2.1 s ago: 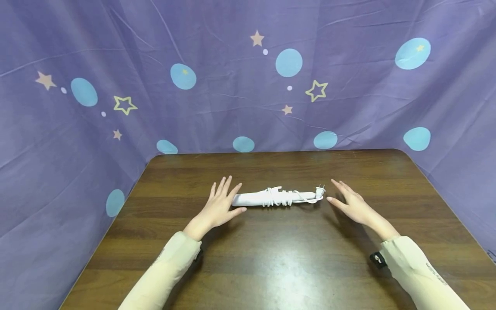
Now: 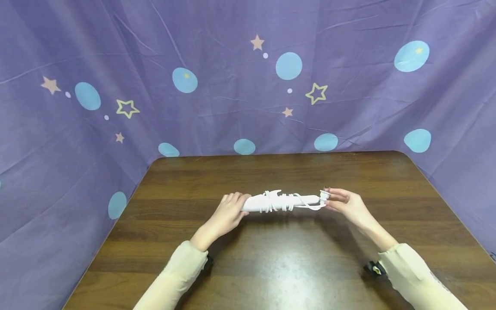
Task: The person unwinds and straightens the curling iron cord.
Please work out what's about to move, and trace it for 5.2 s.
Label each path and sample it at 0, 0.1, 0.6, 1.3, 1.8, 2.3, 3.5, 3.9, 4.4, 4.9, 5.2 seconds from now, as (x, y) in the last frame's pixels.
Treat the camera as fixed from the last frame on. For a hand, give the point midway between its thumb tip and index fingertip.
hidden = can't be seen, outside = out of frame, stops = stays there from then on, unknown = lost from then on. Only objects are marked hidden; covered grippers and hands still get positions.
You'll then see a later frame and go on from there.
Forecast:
white curling iron with cord: (274, 202) (274, 203) (274, 207) (274, 209) (276, 210) (276, 212) (281, 220) (276, 213) (275, 212) (276, 218) (277, 218)
left hand: (243, 204) (243, 205) (240, 211) (238, 215) (239, 216) (239, 217) (244, 222) (239, 219) (238, 219) (241, 223) (240, 223)
right hand: (321, 196) (323, 197) (326, 198) (324, 204) (327, 206) (325, 208) (322, 222) (318, 212) (325, 202) (322, 210) (323, 209)

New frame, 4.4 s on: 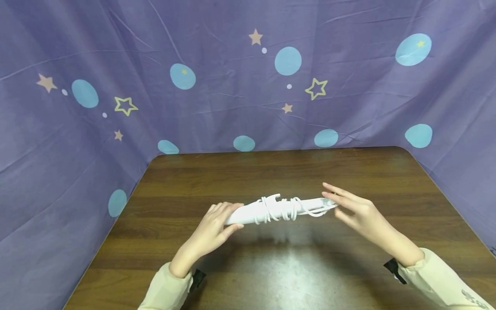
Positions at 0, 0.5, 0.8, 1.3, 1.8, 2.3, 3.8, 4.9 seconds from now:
white curling iron with cord: (274, 210) (275, 216) (275, 216) (273, 218) (274, 219) (274, 223) (274, 227) (271, 226)
left hand: (237, 217) (240, 221) (239, 220) (237, 222) (238, 223) (238, 225) stops
right hand: (324, 200) (321, 207) (322, 207) (323, 205) (324, 206) (323, 216) (328, 225) (322, 222)

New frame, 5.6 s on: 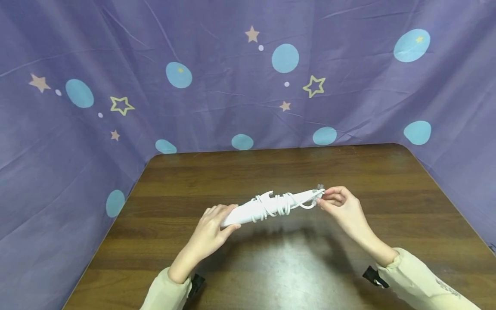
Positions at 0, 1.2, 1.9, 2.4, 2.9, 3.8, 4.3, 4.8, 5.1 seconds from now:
white curling iron with cord: (267, 207) (261, 199) (259, 205) (261, 208) (259, 203) (246, 196) (246, 204) (249, 211) (251, 212)
left hand: (233, 217) (229, 211) (225, 214) (224, 218) (222, 215) (212, 209) (212, 214) (215, 220) (215, 221)
right hand: (317, 198) (309, 196) (324, 189) (331, 175) (324, 182) (324, 215) (331, 203) (342, 169) (348, 167)

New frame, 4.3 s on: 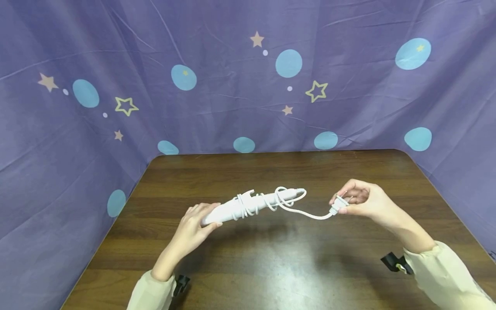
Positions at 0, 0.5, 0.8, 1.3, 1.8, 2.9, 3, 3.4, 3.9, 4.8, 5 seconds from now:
right hand: (333, 205) (343, 173) (349, 170) (357, 175) (362, 184) (359, 214) (359, 216) (360, 219) (358, 217) (330, 208) (321, 211)

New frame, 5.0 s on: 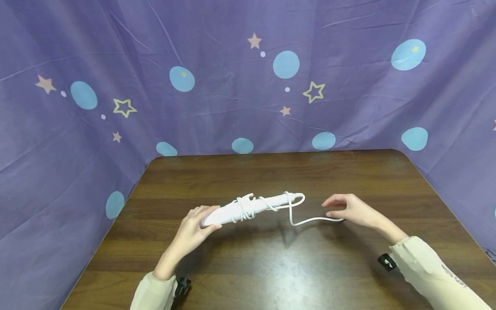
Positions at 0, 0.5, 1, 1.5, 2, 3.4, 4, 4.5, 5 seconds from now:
white curling iron with cord: (249, 208) (250, 208) (250, 208) (249, 208) (247, 210) (243, 202) (245, 209) (247, 212) (240, 202)
right hand: (319, 211) (300, 219) (288, 222) (290, 217) (303, 200) (312, 222) (316, 185) (321, 178) (328, 192)

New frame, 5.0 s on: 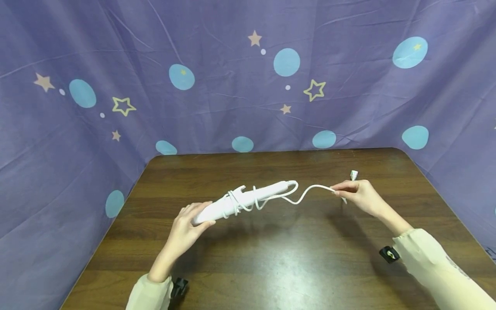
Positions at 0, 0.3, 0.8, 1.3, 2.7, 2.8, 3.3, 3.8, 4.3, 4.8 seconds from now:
white curling iron with cord: (240, 201) (237, 195) (234, 193) (231, 194) (236, 196) (236, 196) (237, 196) stops
right hand: (328, 191) (331, 201) (338, 212) (345, 222) (339, 230) (337, 228) (318, 216) (293, 210) (278, 209) (274, 213)

